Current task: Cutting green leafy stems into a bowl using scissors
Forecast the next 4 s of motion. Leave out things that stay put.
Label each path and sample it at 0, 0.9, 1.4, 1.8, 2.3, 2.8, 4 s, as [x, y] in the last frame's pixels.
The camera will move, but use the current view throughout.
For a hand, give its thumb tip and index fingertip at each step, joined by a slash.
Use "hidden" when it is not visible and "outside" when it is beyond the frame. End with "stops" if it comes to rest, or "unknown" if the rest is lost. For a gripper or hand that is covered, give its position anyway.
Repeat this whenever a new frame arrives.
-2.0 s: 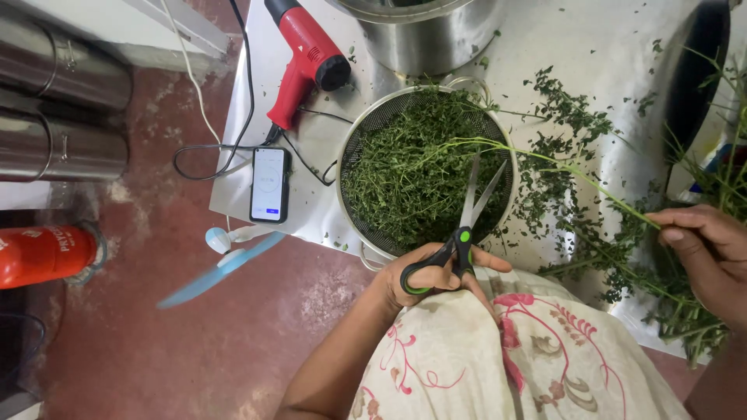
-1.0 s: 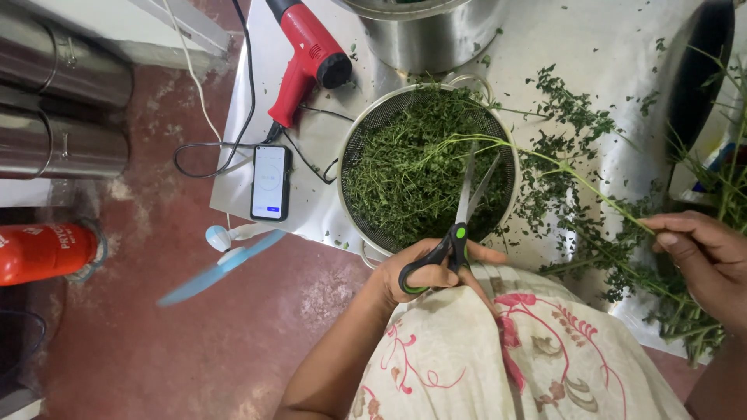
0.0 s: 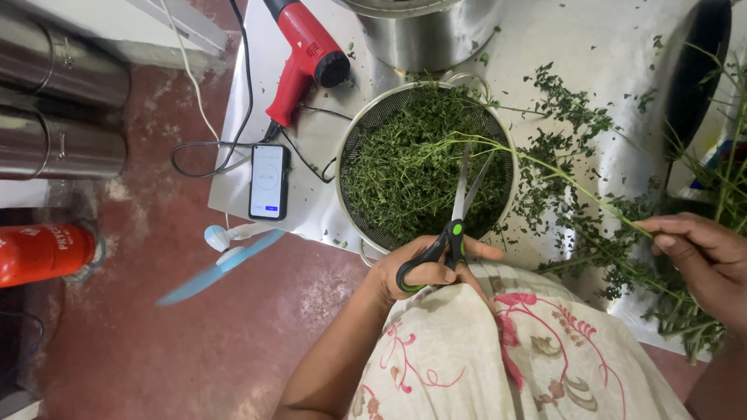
black and green scissors: [455, 231] [459, 227] [428, 228] [428, 238] [447, 235] [442, 222] [437, 217]
long curved green stem: [558, 171] [552, 204] [553, 164] [568, 161] [572, 173] [567, 185] hidden
left hand: [455, 278]/[496, 254] [462, 272]/[491, 254] [425, 267]/[463, 244] [427, 288]/[453, 240] [443, 280]/[471, 258] [439, 264]/[479, 232] [424, 255]/[473, 229]
right hand: [662, 235]/[642, 223] [675, 246]/[645, 233] [658, 216]/[642, 208] [681, 228]/[665, 216] [683, 243]/[668, 233] [671, 244]/[655, 232] unknown

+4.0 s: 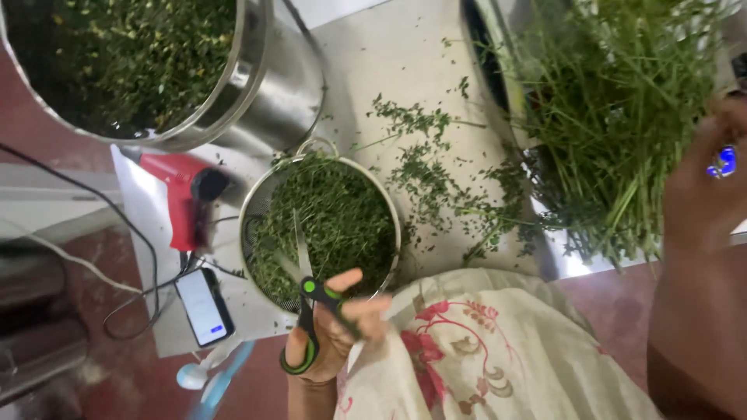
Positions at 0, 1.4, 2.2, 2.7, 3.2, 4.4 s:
black and green scissors: [309, 287] [318, 311] [349, 317] [349, 306] [314, 294] [342, 306]
thick leafy green stem: [514, 222] [463, 128] [359, 196] [354, 222] [339, 185] [320, 183]
left hand: [304, 330]/[354, 275] [317, 368]/[371, 282] [355, 378]/[400, 312] [363, 359]/[398, 303] [342, 335]/[362, 282] [359, 358]/[393, 305]

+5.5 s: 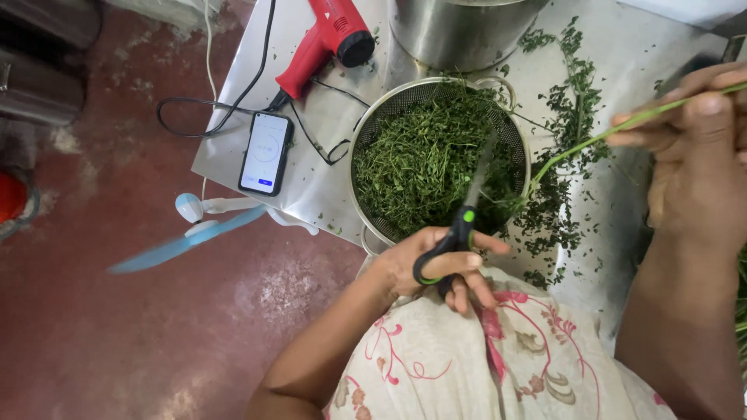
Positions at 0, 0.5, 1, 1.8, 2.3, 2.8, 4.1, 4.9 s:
black and green scissors: [466, 218] [469, 246] [446, 209] [454, 195] [482, 211] [470, 212] [471, 236] [458, 218]
thick leafy green stem: [619, 128] [636, 87] [742, 131] hidden hidden hidden hidden hidden
small leafy green sprig: [579, 73] [579, 73] [579, 73] [579, 73] [579, 73] [592, 105] [513, 122] [492, 139]
left hand: [479, 264]/[506, 256] [456, 297]/[516, 278] [463, 231]/[483, 229] [478, 232]/[481, 221] [500, 261]/[513, 236] [493, 260]/[505, 239] [471, 289]/[507, 256] [475, 261]/[485, 256]
right hand: [703, 92]/[704, 84] [736, 65]/[705, 57] outside outside [600, 107]/[589, 112] [592, 127]/[596, 118] [573, 173]/[549, 148] [555, 178]/[530, 156]

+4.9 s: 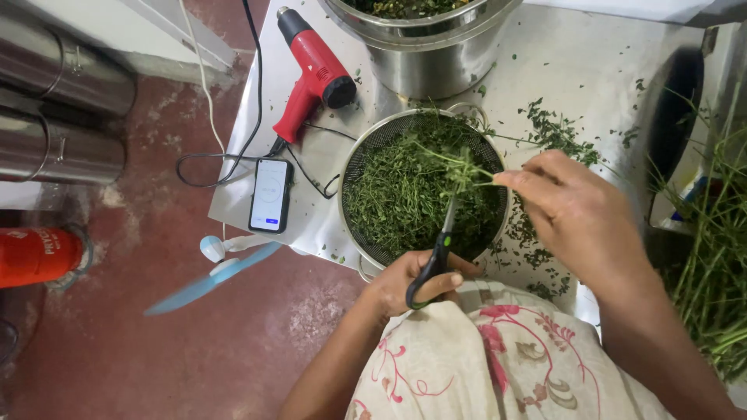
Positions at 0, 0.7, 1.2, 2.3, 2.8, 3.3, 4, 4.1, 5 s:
black and green scissors: [444, 241] [433, 267] [421, 247] [423, 238] [430, 244] [471, 245] [426, 251] [421, 244] [402, 213]
small leafy green sprig: [459, 168] [434, 188] [462, 192] [548, 187] [566, 203] hidden hidden hidden hidden
loose green leaf scraps: [528, 228] [528, 228] [528, 228] [528, 228] [528, 228] [528, 228] [528, 228] [528, 228] [523, 203]
left hand: [462, 282]/[476, 275] [430, 319]/[474, 288] [432, 297]/[466, 273] [448, 279]/[466, 256] [464, 279]/[464, 228] [498, 302]/[490, 234] [463, 284]/[446, 231] [459, 281]/[442, 231] [439, 250]/[423, 202]
right hand: [526, 196]/[497, 179] [508, 198]/[489, 179] [547, 195]/[529, 174] [541, 192]/[538, 188] [526, 216]/[527, 205] outside [607, 110]/[646, 78] [604, 102]/[636, 74] [527, 143]/[511, 147]

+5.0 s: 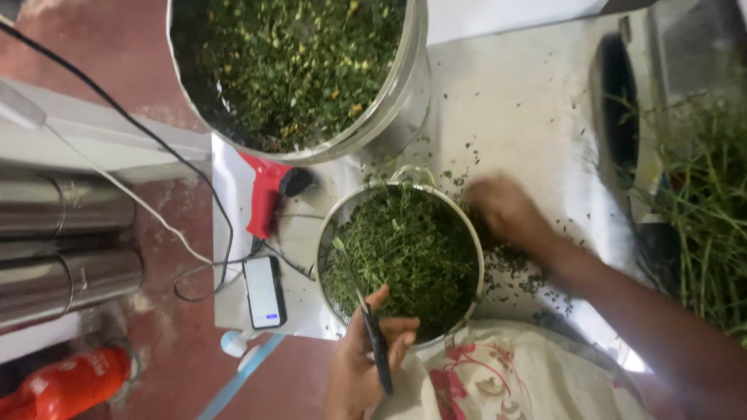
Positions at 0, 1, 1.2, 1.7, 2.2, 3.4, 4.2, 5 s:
black and green scissors: [368, 313] [373, 319] [384, 318] [417, 337] [403, 379] [426, 365] [320, 330] [319, 306]
metal colander of cut greens: [400, 264] [400, 264] [400, 264] [400, 264] [393, 268] [378, 286] [389, 276] [433, 271]
loose green leaf scraps: [496, 239] [510, 250] [503, 259] [486, 320] stops
left hand: [413, 340]/[386, 292] [417, 344]/[389, 291] [428, 346]/[401, 292] [422, 401]/[478, 350] outside/[464, 387] outside/[434, 374] [343, 337]/[320, 339] [350, 322]/[316, 309]
right hand: [475, 190]/[462, 197] [545, 203]/[531, 192] [515, 267]/[504, 255] [452, 290]/[435, 267] [434, 247]/[424, 245] [447, 283]/[437, 287] [470, 275]/[489, 246] [514, 279]/[535, 279]

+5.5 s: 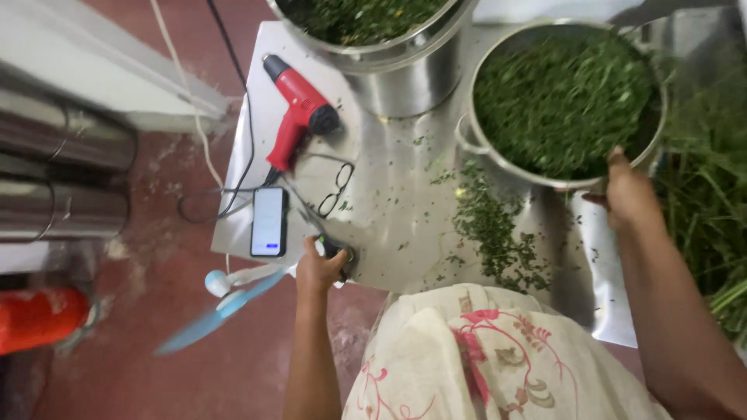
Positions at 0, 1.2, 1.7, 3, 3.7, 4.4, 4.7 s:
black and green scissors: [323, 239] [323, 232] [331, 241] [550, 197] [549, 178] [545, 146] [543, 173]
metal colander of cut greens: [567, 104] [562, 77] stops
thin green stalk: hidden hidden hidden [550, 125] [594, 81] [603, 130] hidden
left hand: [344, 253]/[319, 241] [347, 247]/[321, 242] [348, 249]/[334, 244] [546, 234]/[572, 210] [554, 208]/[565, 185] [551, 177]/[557, 162] [558, 214]/[555, 172]
right hand: [617, 146]/[605, 159] [518, 231]/[520, 221] [565, 221]/[558, 212] [603, 154]/[595, 150] [634, 111]/[630, 109] [651, 151]/[639, 147] outside

